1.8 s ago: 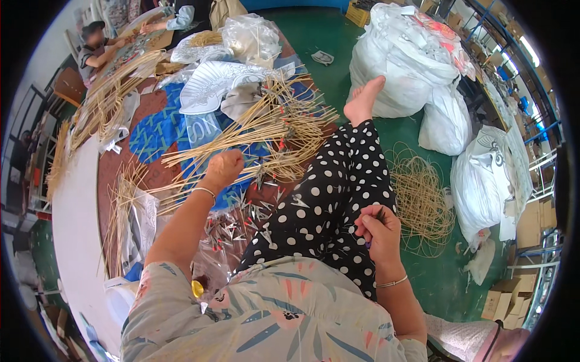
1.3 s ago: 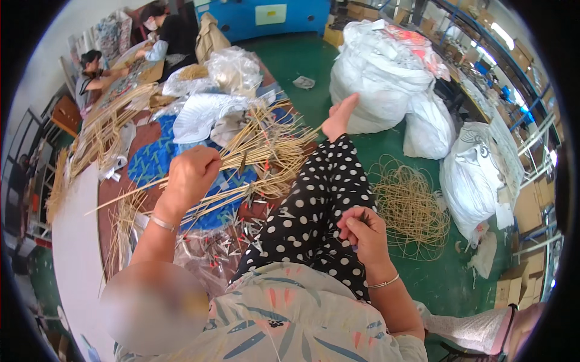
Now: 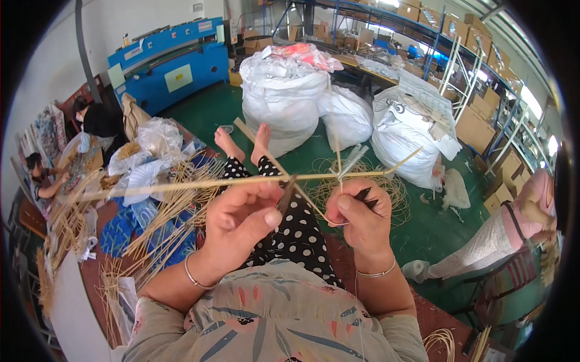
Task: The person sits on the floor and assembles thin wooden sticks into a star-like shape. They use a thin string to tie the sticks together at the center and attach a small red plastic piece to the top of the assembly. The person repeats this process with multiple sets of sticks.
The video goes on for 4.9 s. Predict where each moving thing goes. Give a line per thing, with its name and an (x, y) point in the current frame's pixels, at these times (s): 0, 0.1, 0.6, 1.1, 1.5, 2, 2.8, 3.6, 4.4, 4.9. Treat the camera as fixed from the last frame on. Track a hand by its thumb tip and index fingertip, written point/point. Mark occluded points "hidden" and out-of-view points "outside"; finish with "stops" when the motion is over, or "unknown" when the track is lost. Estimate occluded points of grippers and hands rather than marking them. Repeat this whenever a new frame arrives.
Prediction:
bamboo stick frame: (295, 179) (287, 172) (264, 160) (262, 160) (251, 155) (252, 172) (261, 164) (243, 171) (260, 199) (249, 176)
purple-handled thread snips: (356, 201) (343, 195) (316, 162) (310, 159) (310, 162) (322, 161) (316, 158) (337, 134) hidden hidden
thin white string: (359, 326) (359, 326) hidden hidden hidden hidden hidden hidden (285, 274) (279, 253)
dark metal clip: (287, 195) (280, 189) (259, 175) (257, 174) (236, 161) (240, 169) (258, 153) (237, 162) (263, 181) (248, 164)
small silver clip: (352, 160) (338, 157) (298, 138) (290, 137) (275, 135) (282, 161) (284, 176) (266, 167) hidden hidden
left hand: (275, 216)/(277, 189) (264, 205)/(270, 180) (242, 227)/(235, 209) (237, 177)/(242, 153) (237, 171)/(237, 164) (239, 181)/(240, 182) (219, 187)/(208, 168) (239, 176)/(237, 179) (253, 201)/(253, 190) (248, 177)/(244, 168)
right hand: (340, 199)/(339, 198) (327, 192)/(325, 192) (299, 165)/(299, 167) (296, 159)/(295, 165) (309, 145)/(297, 155) (299, 159)/(307, 142) (302, 155)/(299, 159) (336, 123)/(331, 120) (266, 196)/(263, 197) (252, 187)/(250, 179)

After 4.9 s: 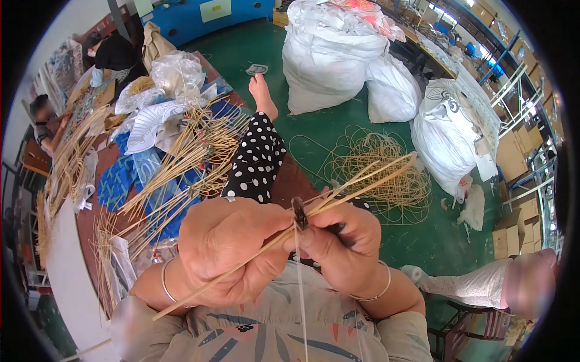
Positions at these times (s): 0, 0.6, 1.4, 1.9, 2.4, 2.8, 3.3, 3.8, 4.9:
bamboo stick frame: (295, 227) (295, 287) (135, 228) (316, 183) (329, 276) (286, 179) (329, 307) (289, 190) (294, 191)
purple-handled thread snips: hidden (328, 239) (345, 253) (359, 265) (361, 305) (334, 217) hidden hidden (325, 207)
thin white string: (301, 290) (298, 324) (225, 281) (351, 204) (321, 331) (289, 271) (348, 338) (297, 272) (297, 286)
dark metal clip: (299, 213) (310, 287) hidden hidden (312, 307) (278, 169) (308, 331) (279, 173) (276, 172)
small silver clip: hidden hidden hidden hidden hidden hidden (389, 227) hidden (351, 177)
left hand: (293, 237)/(290, 222) (285, 292)/(293, 284) (140, 198)/(142, 183) (309, 205)/(312, 194) (297, 268)/(287, 250) (285, 186)/(277, 182) (289, 253)/(281, 238) (268, 200)/(268, 198) (287, 220)/(281, 197)
right hand: (294, 242)/(294, 226) (313, 264)/(311, 262) outside (349, 260)/(326, 249) (305, 282)/(320, 264) (296, 220)/(302, 218) (309, 324)/(334, 303) (294, 216)/(297, 216) (322, 214)/(333, 191)

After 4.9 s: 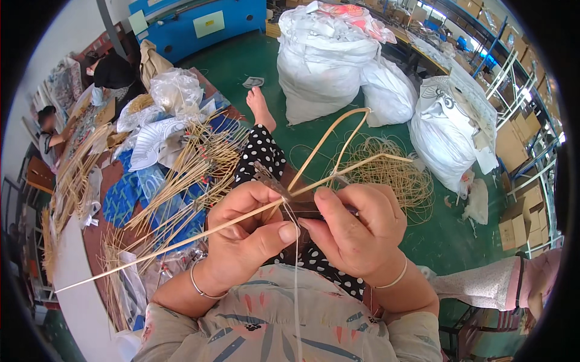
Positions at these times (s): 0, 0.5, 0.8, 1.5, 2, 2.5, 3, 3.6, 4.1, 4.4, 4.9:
bamboo stick frame: (288, 196) (283, 198) (268, 185) (270, 175) (250, 188) (225, 220) (238, 241) (259, 270) (261, 262) (276, 257) (277, 255)
purple-handled thread snips: (319, 210) (312, 209) (382, 203) (331, 190) hidden hidden hidden hidden (429, 236) (346, 229) (324, 223)
thin white string: (296, 285) (290, 284) (264, 275) hidden hidden hidden hidden (302, 289) (299, 299) (309, 302) (310, 306)
dark metal clip: (271, 180) (270, 189) (250, 175) (237, 153) (213, 168) (190, 196) (189, 232) (192, 284) (221, 239) (243, 214) (234, 230)
small silver clip: (341, 179) (322, 165) (323, 179) (303, 179) (287, 197) hidden hidden hidden hidden hidden hidden
left hand: (283, 223)/(277, 202) (284, 211)/(275, 193) (250, 193)/(253, 192) (225, 226)/(258, 182) (267, 195)/(274, 192) (237, 189)/(244, 184) (247, 137)/(249, 132) (274, 235)/(279, 221) (281, 266)/(288, 247) (289, 268)/(296, 249) (299, 265)/(306, 243)
right hand: (317, 217)/(324, 194) (315, 219)/(325, 197) (344, 203)/(363, 174) (313, 191)/(302, 184) (286, 209)/(293, 201) (254, 209)/(253, 202) outside/(327, 359) (283, 274)/(283, 273) (379, 281)/(367, 231) (320, 251)/(309, 237) (297, 253)/(295, 248)

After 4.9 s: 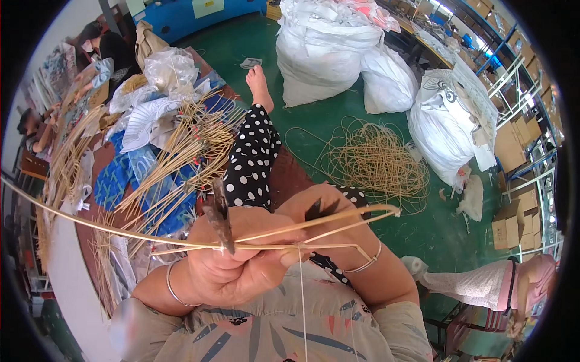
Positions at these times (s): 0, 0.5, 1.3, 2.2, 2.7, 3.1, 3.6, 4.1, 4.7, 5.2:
bamboo stick frame: (267, 246) (270, 211) (293, 267) (358, 301) (244, 208) (71, 192) (292, 274) (277, 267) (263, 187) (324, 296)
purple-handled thread snips: (321, 212) (309, 236) (385, 310) (362, 286) (353, 275) (352, 278) (352, 282) (352, 286) (365, 250) (371, 301)
thin white string: (303, 303) (321, 273) (344, 275) (328, 291) (291, 273) (300, 282) (314, 292) (327, 302) (299, 202) (335, 287)
dark metal clip: (220, 217) (232, 223) (188, 313) (189, 244) (192, 214) (193, 245) (200, 296) (195, 288) (219, 188) (228, 185)
left hand: (291, 257)/(301, 234) (267, 192)/(267, 169) (281, 221)/(282, 199) (277, 229)/(270, 232) (253, 200)/(256, 199) (94, 183)/(100, 193) (300, 233)/(294, 237) (298, 246)/(293, 255) (282, 181)/(282, 188) (308, 287)/(295, 271)
right hand: (290, 244)/(288, 237) (279, 260)/(285, 250) (423, 315)/outside (308, 288)/(303, 272) (329, 282)/(321, 279) outside (384, 295)/(355, 299) (309, 249)/(319, 238) (310, 281)/(317, 275) (301, 290)/(311, 263)

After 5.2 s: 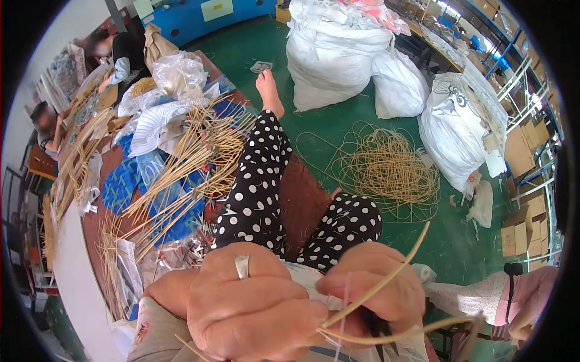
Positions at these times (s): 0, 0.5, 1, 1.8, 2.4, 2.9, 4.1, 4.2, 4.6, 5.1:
bamboo stick frame: (331, 326) (282, 197) (277, 206) (287, 204) (265, 214) (233, 219) (88, 250) (95, 248) (109, 254) hidden
purple-handled thread snips: (379, 330) (332, 210) (348, 217) (364, 197) hidden hidden hidden hidden hidden hidden
thin white string: (343, 317) (299, 281) (315, 295) hidden hidden hidden hidden hidden (242, 261) (242, 261)
dark metal clip: (236, 201) (243, 198) (238, 177) (286, 184) (258, 219) (222, 223) hidden hidden hidden hidden
left hand: (316, 316)/(304, 301) (296, 199)/(301, 194) (318, 238)/(314, 201) (323, 226)/(326, 225) (285, 244)/(287, 244) (255, 249)/(256, 249) (87, 242)/(93, 245) (89, 244)/(96, 245) (113, 262)/(114, 269) (188, 182)/(184, 176)
right hand: (308, 316)/(320, 291) (300, 210)/(308, 207) (353, 228)/(370, 204) (326, 210)/(333, 154) (255, 208)/(262, 196) (214, 213)/(228, 204) (240, 209)/(241, 203) (255, 207)/(256, 202) (262, 223)/(265, 219) (257, 228)/(264, 225)

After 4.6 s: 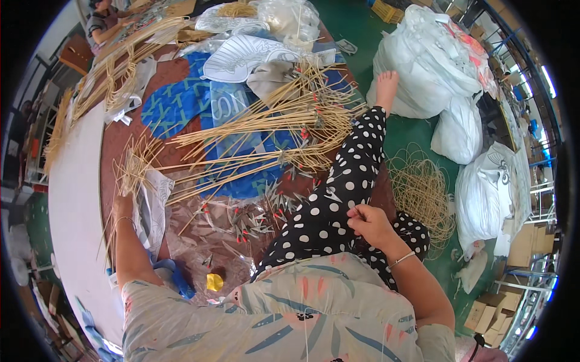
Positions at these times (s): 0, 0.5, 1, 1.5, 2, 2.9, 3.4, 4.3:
bamboo stick frame: hidden hidden hidden hidden (283, 98) (286, 89) (375, 96) (464, 229)
red-tipped metal clip: hidden hidden hidden hidden hidden hidden (376, 80) (472, 207)
left hand: (129, 192)/(127, 199) (277, 141)/(274, 132) (275, 114)/(273, 114) (276, 107)/(271, 108) (280, 110)/(279, 110) (291, 103)/(289, 104) (358, 105)/(359, 100) (465, 244)/(462, 230)
right hand: (351, 222)/(351, 217) (343, 224)/(348, 222) (344, 224)/(346, 224) (344, 223)/(344, 223) (344, 223)/(344, 223) (343, 223)/(344, 223) (403, 200)/(403, 195) (485, 251)/(476, 235)

